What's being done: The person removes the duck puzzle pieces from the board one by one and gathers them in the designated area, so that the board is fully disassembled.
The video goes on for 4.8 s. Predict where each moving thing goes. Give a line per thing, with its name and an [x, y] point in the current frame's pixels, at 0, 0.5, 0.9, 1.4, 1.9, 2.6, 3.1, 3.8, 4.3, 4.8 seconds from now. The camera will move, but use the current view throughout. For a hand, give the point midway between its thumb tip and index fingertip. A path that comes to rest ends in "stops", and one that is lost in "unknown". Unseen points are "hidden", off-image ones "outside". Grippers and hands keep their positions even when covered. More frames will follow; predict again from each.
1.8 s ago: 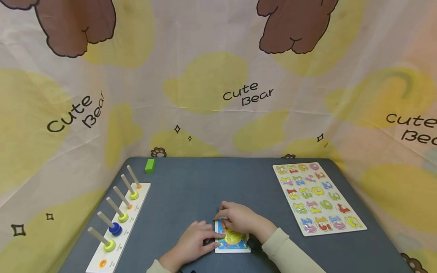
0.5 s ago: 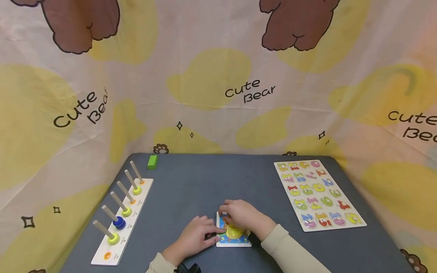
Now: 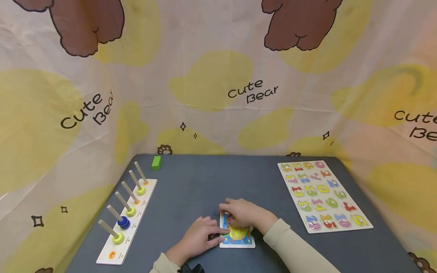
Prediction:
left hand: [225, 238] [225, 237] [225, 237] [225, 237] [228, 238] [233, 235] [235, 233] stops

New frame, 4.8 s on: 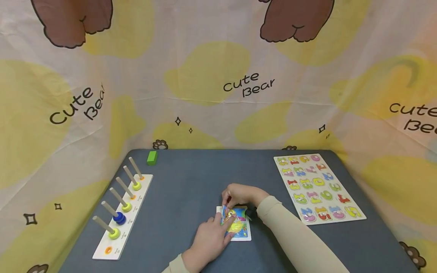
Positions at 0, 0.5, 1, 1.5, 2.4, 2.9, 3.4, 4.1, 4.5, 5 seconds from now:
blue puzzle piece with orange beak: [225, 212] [226, 211] [230, 208] [237, 198] [258, 213] hidden hidden hidden hidden hidden
right hand: [222, 213] [226, 215] [227, 212] [231, 199] [255, 212] [227, 218] [227, 220] [226, 219] [225, 216] [225, 215]

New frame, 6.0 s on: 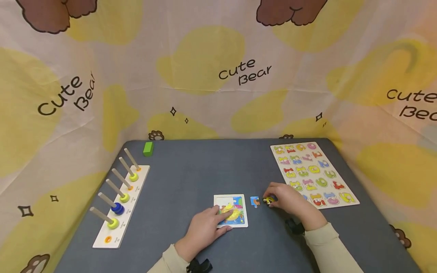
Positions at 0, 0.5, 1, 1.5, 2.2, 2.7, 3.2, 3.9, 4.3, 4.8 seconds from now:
right hand: [264, 205] [266, 204] [262, 202] [223, 204] [230, 204] [229, 204] [228, 202] [227, 202] [230, 201] [233, 200]

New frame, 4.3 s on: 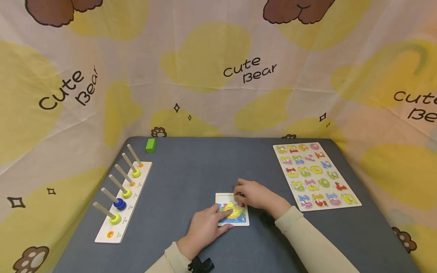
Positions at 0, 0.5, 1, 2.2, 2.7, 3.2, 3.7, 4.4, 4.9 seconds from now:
blue and pink corner puzzle piece: [240, 199] [243, 196] [270, 185] [285, 196] stops
left hand: [231, 220] [231, 220] [231, 221] [231, 219] [230, 219] [231, 220] [229, 223] [220, 223] [220, 222]
right hand: [232, 200] [235, 199] [264, 188] [281, 200] [281, 197] [284, 173] [226, 201] [218, 207] [218, 208]

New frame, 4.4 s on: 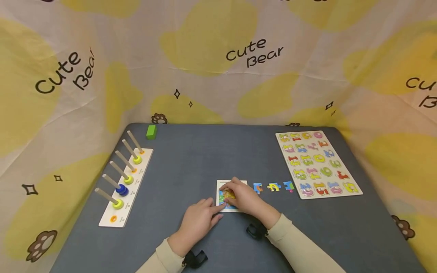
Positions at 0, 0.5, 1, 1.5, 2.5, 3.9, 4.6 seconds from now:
blue and green edge puzzle piece: [224, 195] [225, 193] [241, 192] [263, 201] [261, 201] hidden hidden
right hand: [220, 196] [219, 196] [243, 193] [262, 198] [261, 200] [230, 195] [229, 196]

